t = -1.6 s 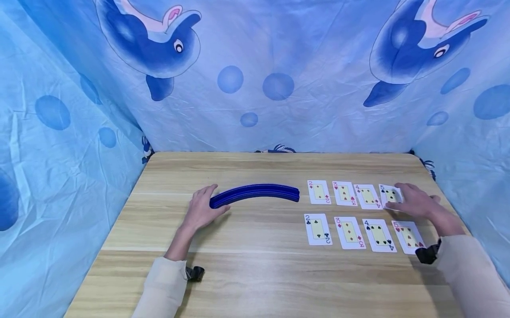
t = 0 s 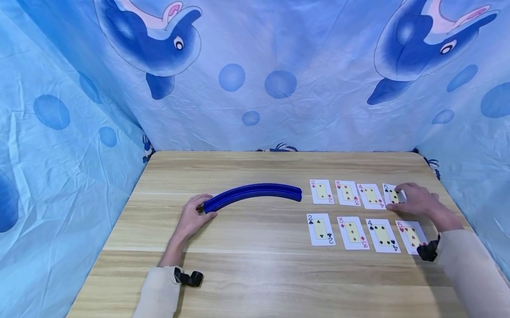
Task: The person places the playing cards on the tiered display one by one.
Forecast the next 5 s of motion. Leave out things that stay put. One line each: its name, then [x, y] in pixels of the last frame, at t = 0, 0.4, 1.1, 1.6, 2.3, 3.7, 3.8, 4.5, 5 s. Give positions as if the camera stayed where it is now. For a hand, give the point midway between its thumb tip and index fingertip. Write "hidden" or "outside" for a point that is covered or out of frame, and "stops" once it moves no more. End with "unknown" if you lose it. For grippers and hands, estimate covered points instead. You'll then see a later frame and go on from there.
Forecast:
five of spades playing card: [394, 196] [396, 196] [396, 196] [399, 195] [411, 194] [337, 171] [332, 171] [284, 173] [253, 178]
right hand: [392, 199] [392, 200] [393, 195] [398, 196] [420, 191] [342, 167] [336, 166] [285, 168] [252, 171]

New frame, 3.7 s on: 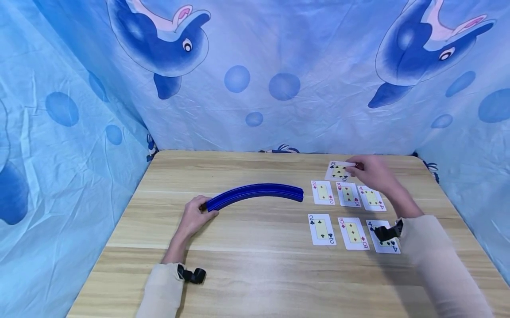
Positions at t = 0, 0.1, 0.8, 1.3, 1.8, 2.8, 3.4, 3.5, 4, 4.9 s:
five of spades playing card: [339, 171] [334, 172] [287, 173] [256, 177] [235, 179] [220, 186] stops
right hand: [343, 168] [337, 167] [287, 168] [255, 171] [233, 174] [217, 179] [215, 179] [215, 179] [216, 183] [260, 173]

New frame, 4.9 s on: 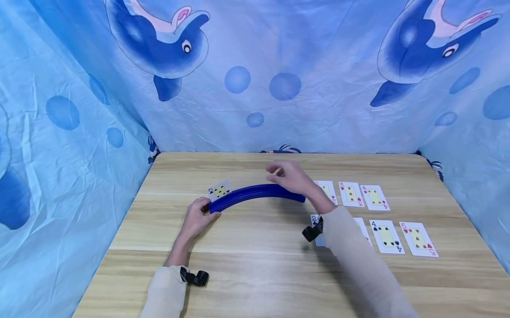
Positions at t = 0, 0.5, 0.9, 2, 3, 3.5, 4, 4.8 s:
right hand: [262, 174] [314, 169] [346, 173] [378, 194] [409, 224] [413, 239] [412, 245] [413, 245]

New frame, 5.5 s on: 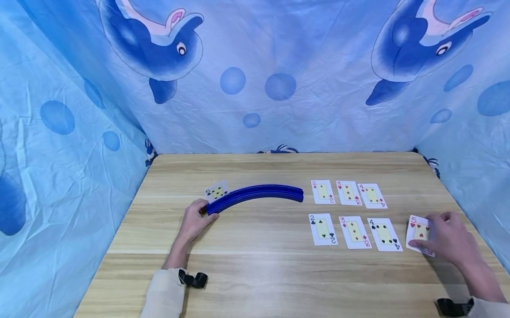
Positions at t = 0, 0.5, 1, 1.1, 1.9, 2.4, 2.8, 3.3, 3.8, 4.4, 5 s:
five of hearts playing card: [422, 235] [428, 235] [418, 225] [411, 221] [344, 199] [303, 194] [273, 195] [243, 195] [226, 198] [219, 201] [219, 202]
right hand: [422, 234] [436, 230] [426, 220] [419, 217] [349, 194] [304, 189] [273, 188] [242, 187] [224, 189] [218, 193] [216, 196]

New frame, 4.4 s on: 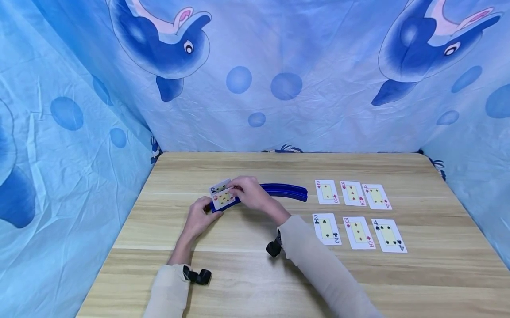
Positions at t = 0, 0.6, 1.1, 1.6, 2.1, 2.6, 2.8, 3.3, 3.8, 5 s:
right hand: [222, 191] [221, 194] [223, 190] [245, 178] [279, 172] [324, 169] [340, 171] [367, 181] [371, 197] [372, 201]

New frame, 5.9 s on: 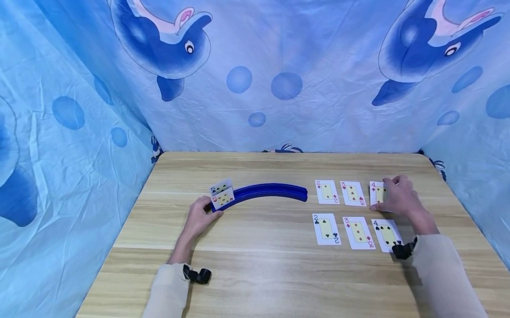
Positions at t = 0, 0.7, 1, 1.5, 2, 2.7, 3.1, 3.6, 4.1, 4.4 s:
four of diamonds playing card: [380, 194] [385, 192] [387, 193] [381, 189] [355, 180] [315, 175] [296, 173] [273, 175] [255, 174] [247, 176]
right hand: [376, 193] [387, 188] [394, 187] [389, 183] [361, 176] [319, 171] [300, 168] [275, 170] [257, 168] [249, 170]

